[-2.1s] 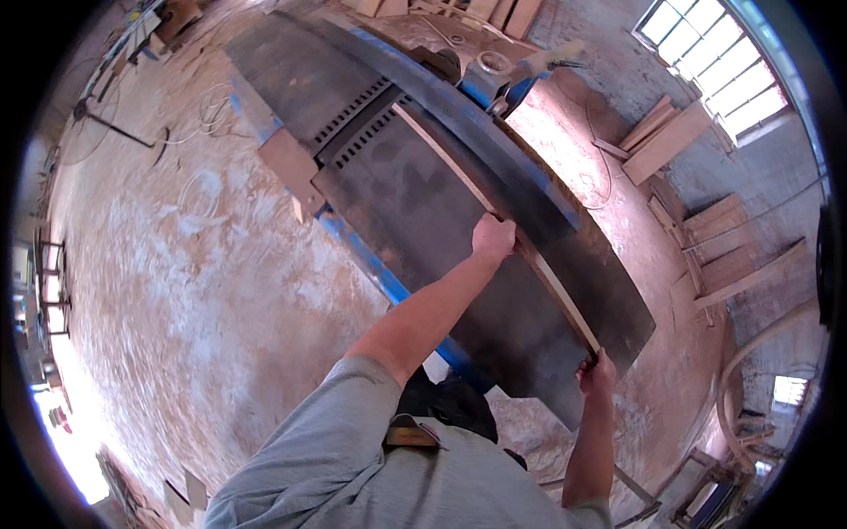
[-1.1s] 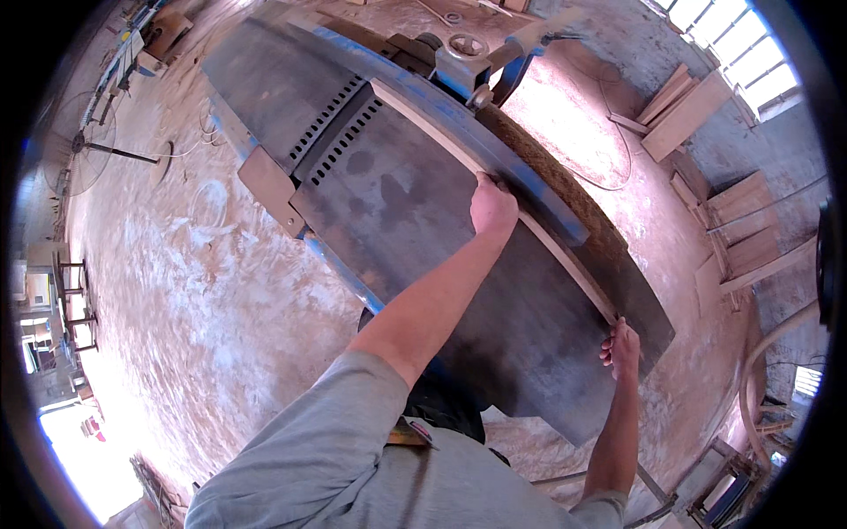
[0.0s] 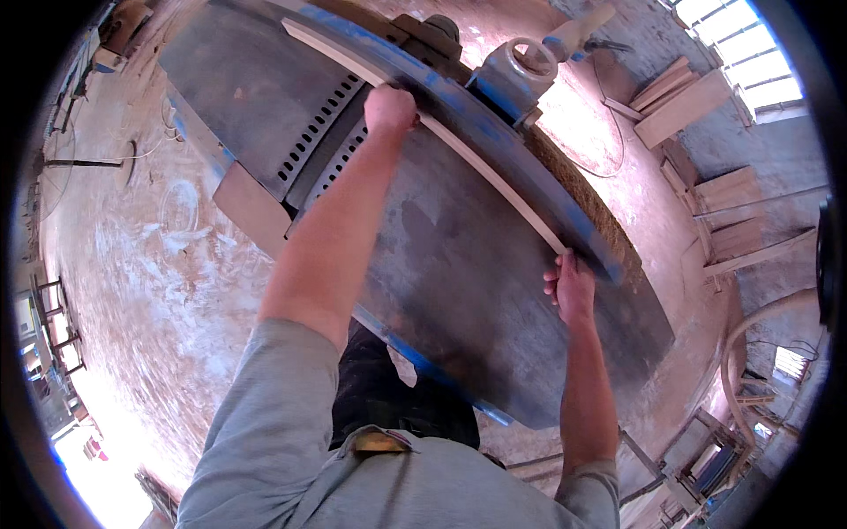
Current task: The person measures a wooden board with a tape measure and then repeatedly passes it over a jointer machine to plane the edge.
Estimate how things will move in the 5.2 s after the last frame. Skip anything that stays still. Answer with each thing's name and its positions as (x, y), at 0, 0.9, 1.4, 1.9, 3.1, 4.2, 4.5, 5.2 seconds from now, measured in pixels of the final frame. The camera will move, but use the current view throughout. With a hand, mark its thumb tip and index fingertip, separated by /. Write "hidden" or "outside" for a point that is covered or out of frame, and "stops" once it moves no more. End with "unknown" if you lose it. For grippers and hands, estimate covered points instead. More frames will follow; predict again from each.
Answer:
long light wooden board: (405, 106) (325, 47) (289, 33) (273, 15) (516, 219) (505, 192) (462, 146) (366, 76)
left hand: (410, 103)/(409, 111) (328, 43)/(335, 53) (300, 26)/(299, 37) (280, 15)/(287, 24) (530, 228)/(523, 214) (503, 181)/(481, 169) (454, 133)/(444, 134) (363, 75)/(367, 82)
right hand: (571, 252)/(556, 265) (489, 161)/(483, 182) (433, 110)/(427, 132) (392, 79)/(386, 98) (615, 377)/(622, 370) (626, 319)/(617, 336) (604, 296)/(593, 308) (542, 215)/(533, 234)

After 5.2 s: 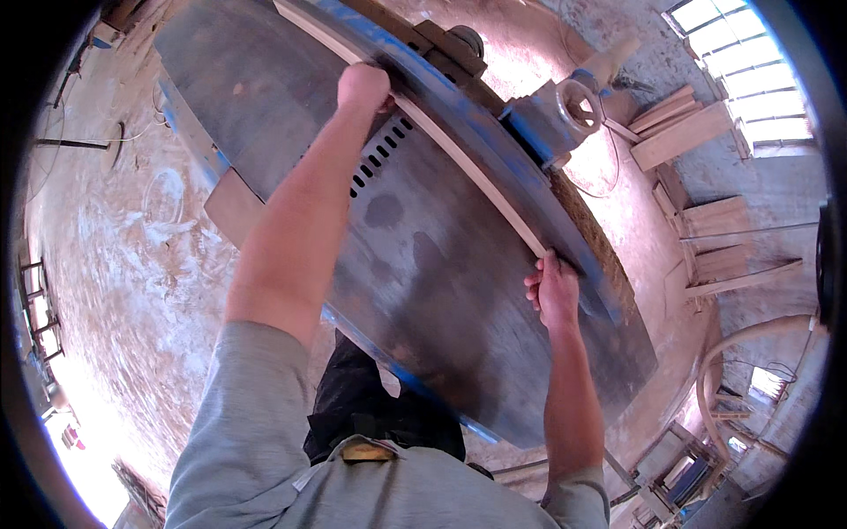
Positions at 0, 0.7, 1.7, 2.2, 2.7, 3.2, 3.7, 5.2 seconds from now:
long light wooden board: (380, 86) (297, 23) (241, 53) (329, 231) (467, 287) (530, 271) (530, 239) (382, 87)
left hand: (375, 82)/(378, 90) (307, 25)/(312, 33) (290, 123)/(307, 111) (317, 185)/(340, 194) (401, 241)/(422, 247) (536, 270)/(534, 270) (537, 235)/(524, 229) (381, 79)/(387, 88)
right hand: (550, 250)/(538, 268) (450, 133)/(440, 156) (330, 164)/(333, 160) (453, 395)/(464, 377) (584, 410)/(576, 394) (619, 381)/(606, 386) (627, 360)/(612, 373) (560, 262)/(545, 281)

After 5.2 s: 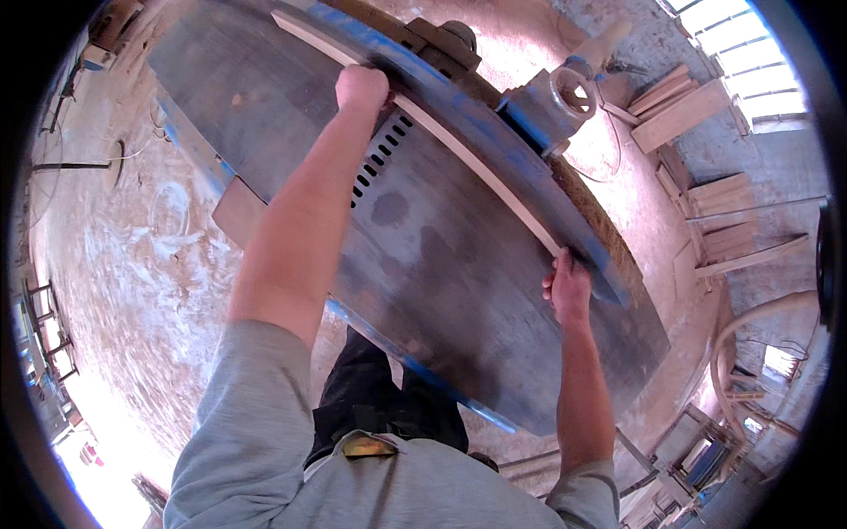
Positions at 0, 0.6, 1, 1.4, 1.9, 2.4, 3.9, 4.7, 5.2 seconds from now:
long light wooden board: (380, 87) (297, 35) (296, 27) (279, 26) (222, 49) (192, 146) outside outside outside
left hand: (379, 80)/(385, 88) (300, 32)/(310, 36) (310, 38)/(319, 45) (328, 48)/(329, 62) (249, 93)/(266, 93) (273, 274)/(266, 233) outside outside outside
right hand: (566, 248)/(553, 268) (480, 159)/(477, 187) (431, 116)/(430, 143) (386, 82)/(384, 108) (413, 217)/(407, 245) (523, 434)/(510, 440) outside outside outside

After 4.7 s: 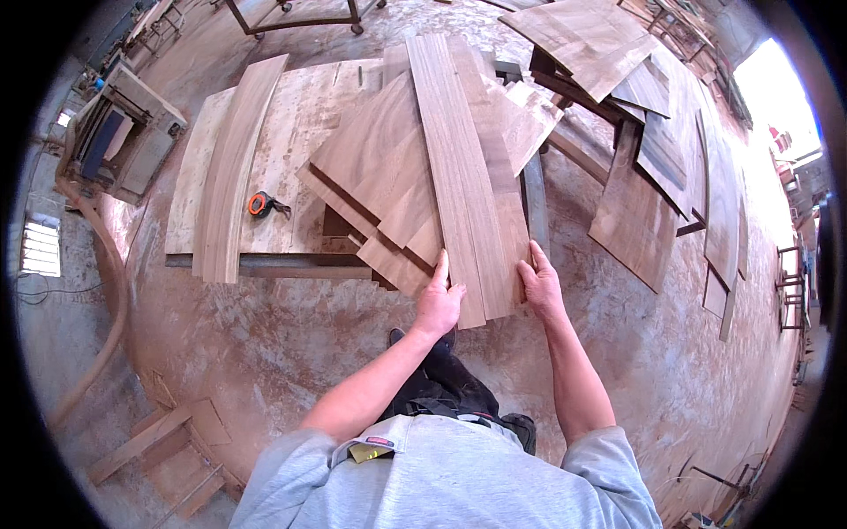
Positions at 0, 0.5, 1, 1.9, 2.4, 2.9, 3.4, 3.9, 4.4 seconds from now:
long wooden board with a knot: (218, 161) (218, 161) (208, 179) (209, 212) (399, 359) (599, 473) outside outside outside
left hand: (462, 288)/(441, 252) (444, 288)/(430, 257) (208, 265)/(199, 264) (214, 247)/(224, 249) (381, 285)/(411, 298) (622, 402)/(621, 413) (622, 516)/(616, 516) outside outside
right hand: (519, 262)/(530, 242) (540, 262)/(548, 247) (397, 281)/(397, 272) (272, 328)/(276, 315) (451, 485)/(488, 481) outside outside outside outside

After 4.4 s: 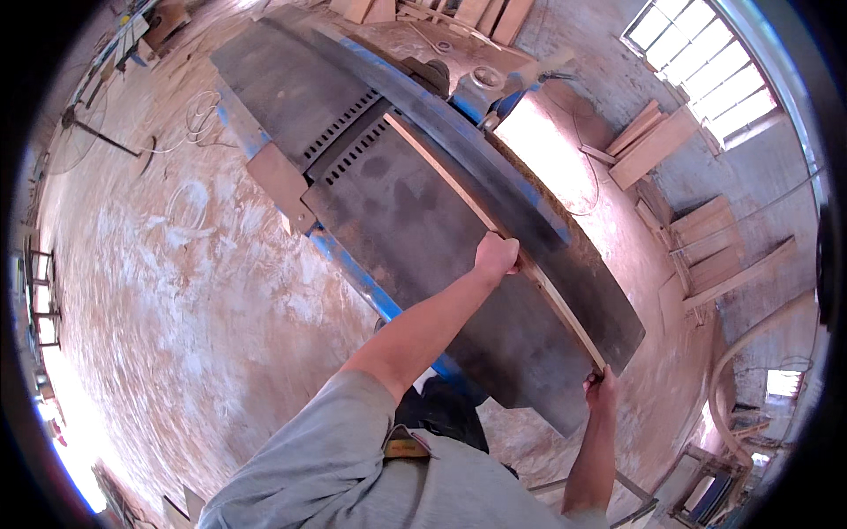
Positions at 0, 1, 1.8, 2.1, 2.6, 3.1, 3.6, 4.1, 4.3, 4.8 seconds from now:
long wooden board with a knot: (506, 241) (514, 222) (423, 124) (395, 95) (345, 53) (315, 36) (303, 38) (407, 159) (475, 222) (504, 214)
left hand: (512, 245)/(509, 244) (509, 213)/(494, 203) (417, 132)/(416, 134) (395, 107)/(399, 114) (350, 69)/(355, 76) (339, 62)/(340, 67) (349, 88)/(354, 89) (385, 146)/(390, 151) (476, 210)/(473, 212) (498, 200)/(484, 192)
right hand: (608, 365)/(599, 365) (612, 333)/(602, 350) (552, 256)/(544, 271) (528, 227)/(518, 244) (469, 160)/(462, 177) (399, 100)/(395, 118) (373, 100)/(369, 108) (556, 322)/(550, 320) (596, 364)/(586, 366) (613, 337)/(599, 352)

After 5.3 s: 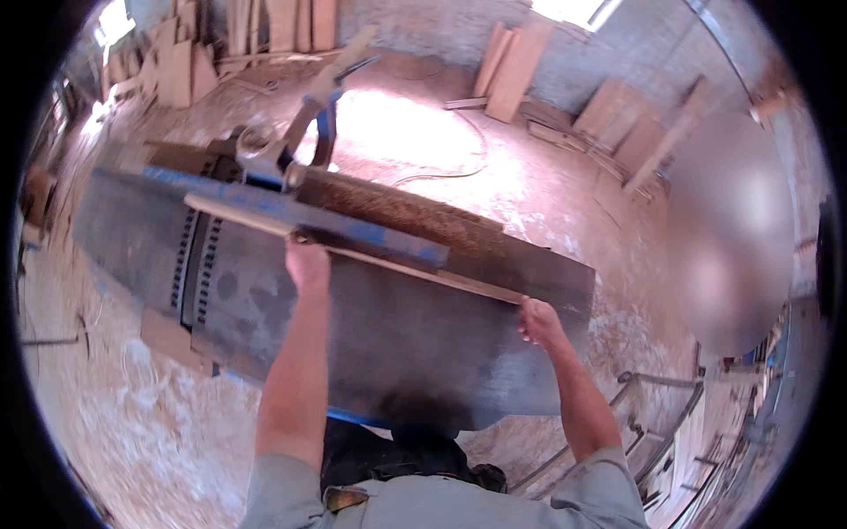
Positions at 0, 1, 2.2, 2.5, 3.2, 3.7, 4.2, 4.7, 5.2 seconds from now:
long wooden board with a knot: (331, 249) (257, 222) (172, 197) (154, 191) (156, 184) (131, 193) (203, 268) (428, 269) (401, 260)
left hand: (306, 241)/(300, 230) (240, 213)/(246, 210) (171, 196)/(178, 192) (156, 189)/(163, 191) (168, 184)/(176, 188) (172, 206)/(178, 204) (190, 254)/(199, 256) (433, 277)/(437, 282) (385, 254)/(367, 253)
right hand: (524, 296)/(523, 317) (445, 286)/(446, 298) (327, 239)/(329, 255) (294, 240)/(304, 245) (215, 203)/(227, 213) (181, 207)/(186, 223) (427, 341)/(415, 328) (587, 333)/(583, 327) (574, 306)/(572, 312)

